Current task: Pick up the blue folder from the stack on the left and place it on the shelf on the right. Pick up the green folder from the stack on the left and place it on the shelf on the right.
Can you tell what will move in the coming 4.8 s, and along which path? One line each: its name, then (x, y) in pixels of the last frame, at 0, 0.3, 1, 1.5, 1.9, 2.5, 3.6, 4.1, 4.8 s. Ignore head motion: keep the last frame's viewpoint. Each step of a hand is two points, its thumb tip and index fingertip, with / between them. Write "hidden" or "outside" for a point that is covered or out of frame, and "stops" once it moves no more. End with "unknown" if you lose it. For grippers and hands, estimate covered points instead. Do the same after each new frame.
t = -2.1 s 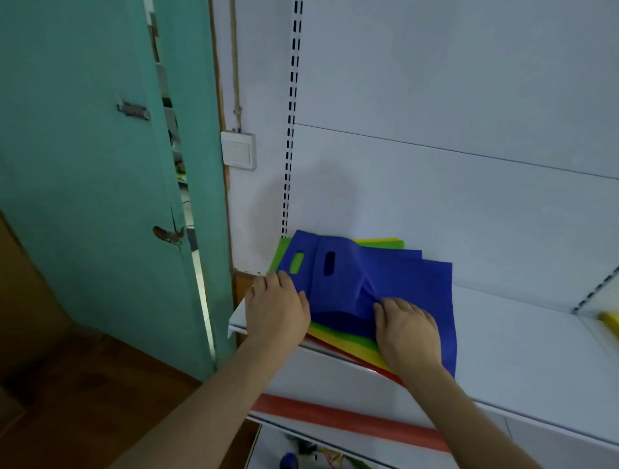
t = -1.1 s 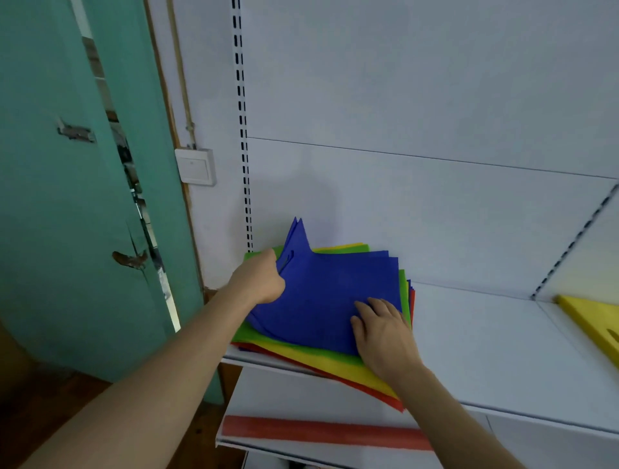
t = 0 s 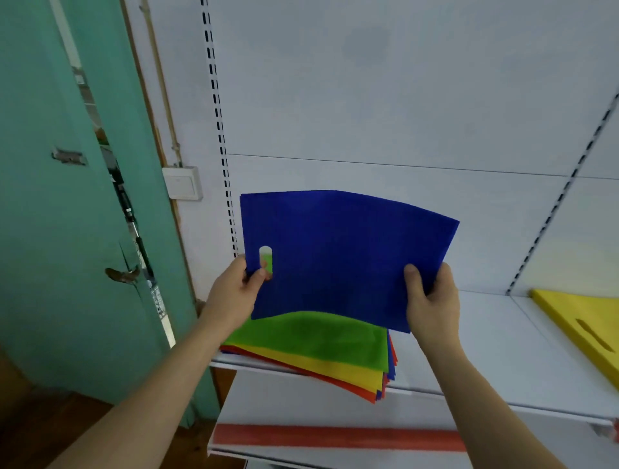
blue folder bag: (343, 256) (380, 257) outside outside outside outside outside outside outside
left hand: (262, 269)/(265, 268) (291, 261)/(299, 258) outside outside outside outside outside outside outside
right hand: (410, 271)/(413, 274) (460, 301)/(458, 296) outside unknown

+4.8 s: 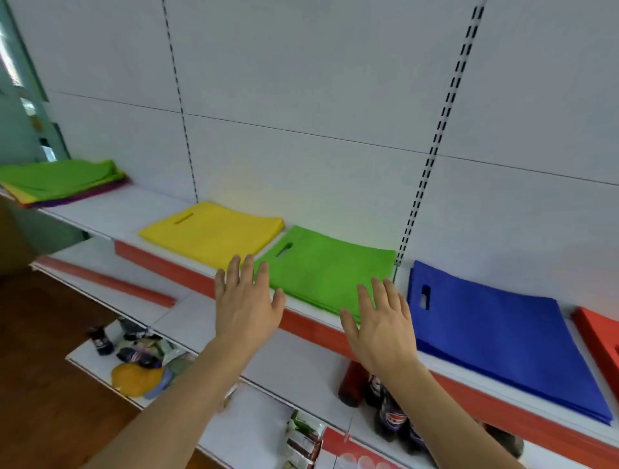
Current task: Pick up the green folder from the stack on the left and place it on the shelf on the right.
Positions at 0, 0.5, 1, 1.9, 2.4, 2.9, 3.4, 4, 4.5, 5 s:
green folder bag: (60, 176) (60, 176) (60, 176) (60, 176) (59, 179) (56, 182) (54, 184) (67, 187) (68, 174) (68, 145)
left hand: (279, 291)/(262, 264) (116, 276)/(101, 257) (18, 233)/outside outside (19, 179)/(19, 172) (28, 183)/(31, 175) (23, 183)/(30, 175) (30, 189)/(43, 179) (32, 177)/(39, 167) (32, 144)/(34, 143)
right hand: (343, 308)/(363, 285) (175, 281)/(203, 264) (80, 228)/(105, 214) (26, 194)/(54, 185) (53, 188)/(85, 186) (47, 196)/(64, 195) (56, 197)/(74, 191) (77, 190)/(102, 184) (78, 174)/(76, 173) (63, 165)/(60, 173)

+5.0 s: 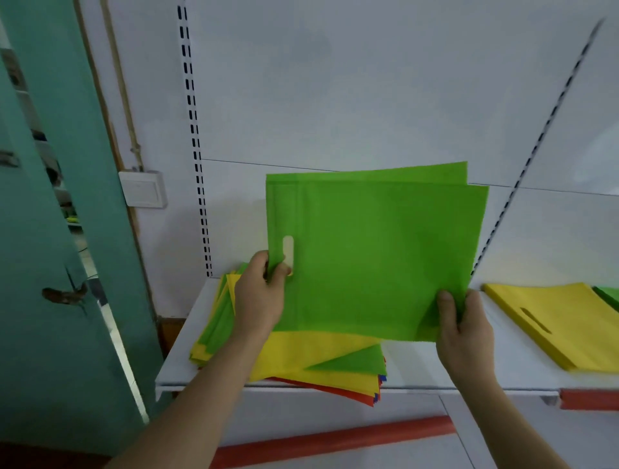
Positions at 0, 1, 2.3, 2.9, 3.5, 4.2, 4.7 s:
green folder bag: (372, 256) (585, 351) outside outside outside outside outside
left hand: (284, 267)/(283, 264) (487, 319)/(490, 310) outside outside outside outside/(603, 324) (567, 407)/(517, 384)
right hand: (445, 299)/(450, 313) outside outside outside outside outside (598, 385)/(560, 347)

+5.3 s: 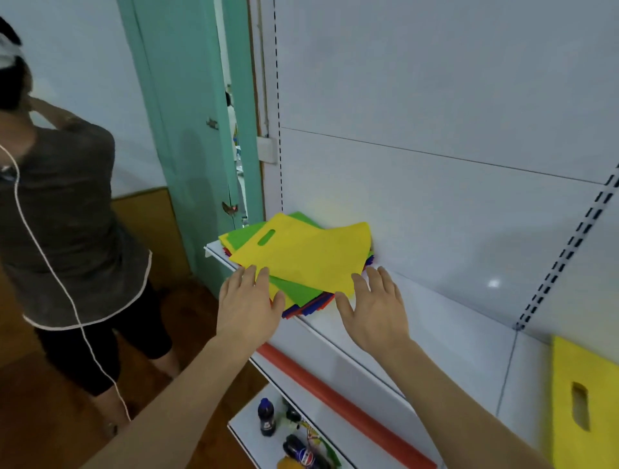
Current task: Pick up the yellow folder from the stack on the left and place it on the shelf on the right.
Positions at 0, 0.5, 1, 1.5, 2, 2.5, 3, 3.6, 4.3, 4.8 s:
yellow folder bag: (308, 253) (317, 258) (321, 264) (327, 271) (357, 250) (374, 239) (499, 359) outside outside outside
left hand: (281, 290)/(264, 268) (268, 261)/(260, 247) (281, 273)/(277, 258) (282, 275)/(285, 258) (289, 246)/(290, 239) (291, 229)/(291, 236) (378, 282)/(382, 269) (567, 435)/(572, 409) (550, 398)/(550, 388) (587, 442)/(540, 402)
right hand: (340, 297)/(358, 279) (301, 274)/(326, 262) (324, 273)/(340, 286) (362, 298)/(363, 299) (383, 272)/(378, 283) (375, 299)/(373, 315) outside outside outside outside

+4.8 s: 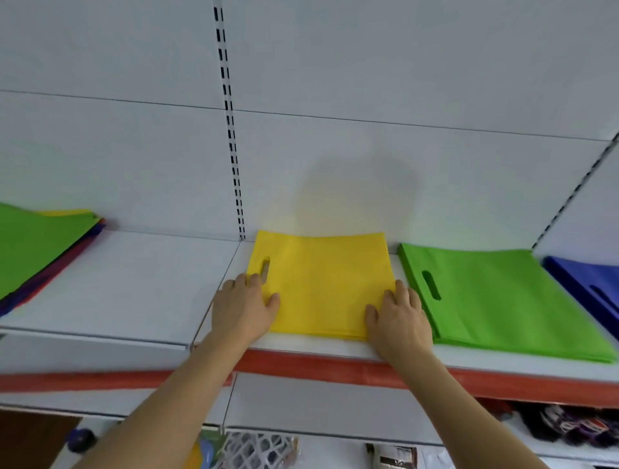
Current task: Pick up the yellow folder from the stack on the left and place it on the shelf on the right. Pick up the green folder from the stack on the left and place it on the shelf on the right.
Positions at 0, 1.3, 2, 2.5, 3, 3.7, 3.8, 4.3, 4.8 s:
yellow folder bag: (324, 283) (307, 271) stops
green folder bag: (34, 244) (34, 244) (33, 261) (70, 259) (66, 265) (46, 225) (37, 214) (46, 210) (127, 287)
left hand: (276, 295)/(256, 285) outside outside outside outside outside outside outside (65, 251)/(72, 238)
right hand: (372, 307)/(389, 300) (36, 343)/(85, 305) outside/(34, 255) (46, 269)/(97, 271) (80, 283)/(90, 282) (17, 238)/(31, 219) outside/(12, 232) (69, 277)/(53, 285) (181, 382)/(173, 370)

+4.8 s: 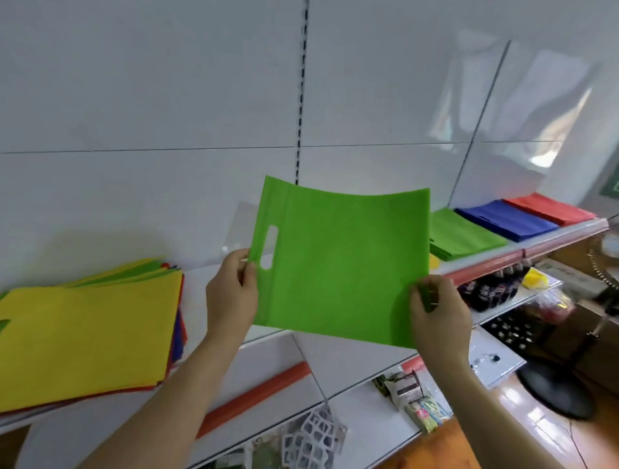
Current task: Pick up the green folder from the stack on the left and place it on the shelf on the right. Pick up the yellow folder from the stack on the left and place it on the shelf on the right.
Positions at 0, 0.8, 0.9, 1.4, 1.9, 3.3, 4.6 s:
green folder bag: (343, 263) (504, 250) (502, 241) (479, 226) (477, 226) (498, 227) hidden
left hand: (249, 268)/(251, 256) (432, 254)/(432, 245) (435, 248)/(434, 239) (432, 240)/(426, 235) (434, 246)/(420, 247) (386, 286)/(359, 277) (68, 368)/(19, 361)
right hand: (414, 293)/(419, 282) (567, 295)/(562, 274) (565, 279)/(559, 259) (519, 245)/(509, 229) (482, 240)/(480, 235) (425, 268)/(410, 251) (137, 334)/(146, 302)

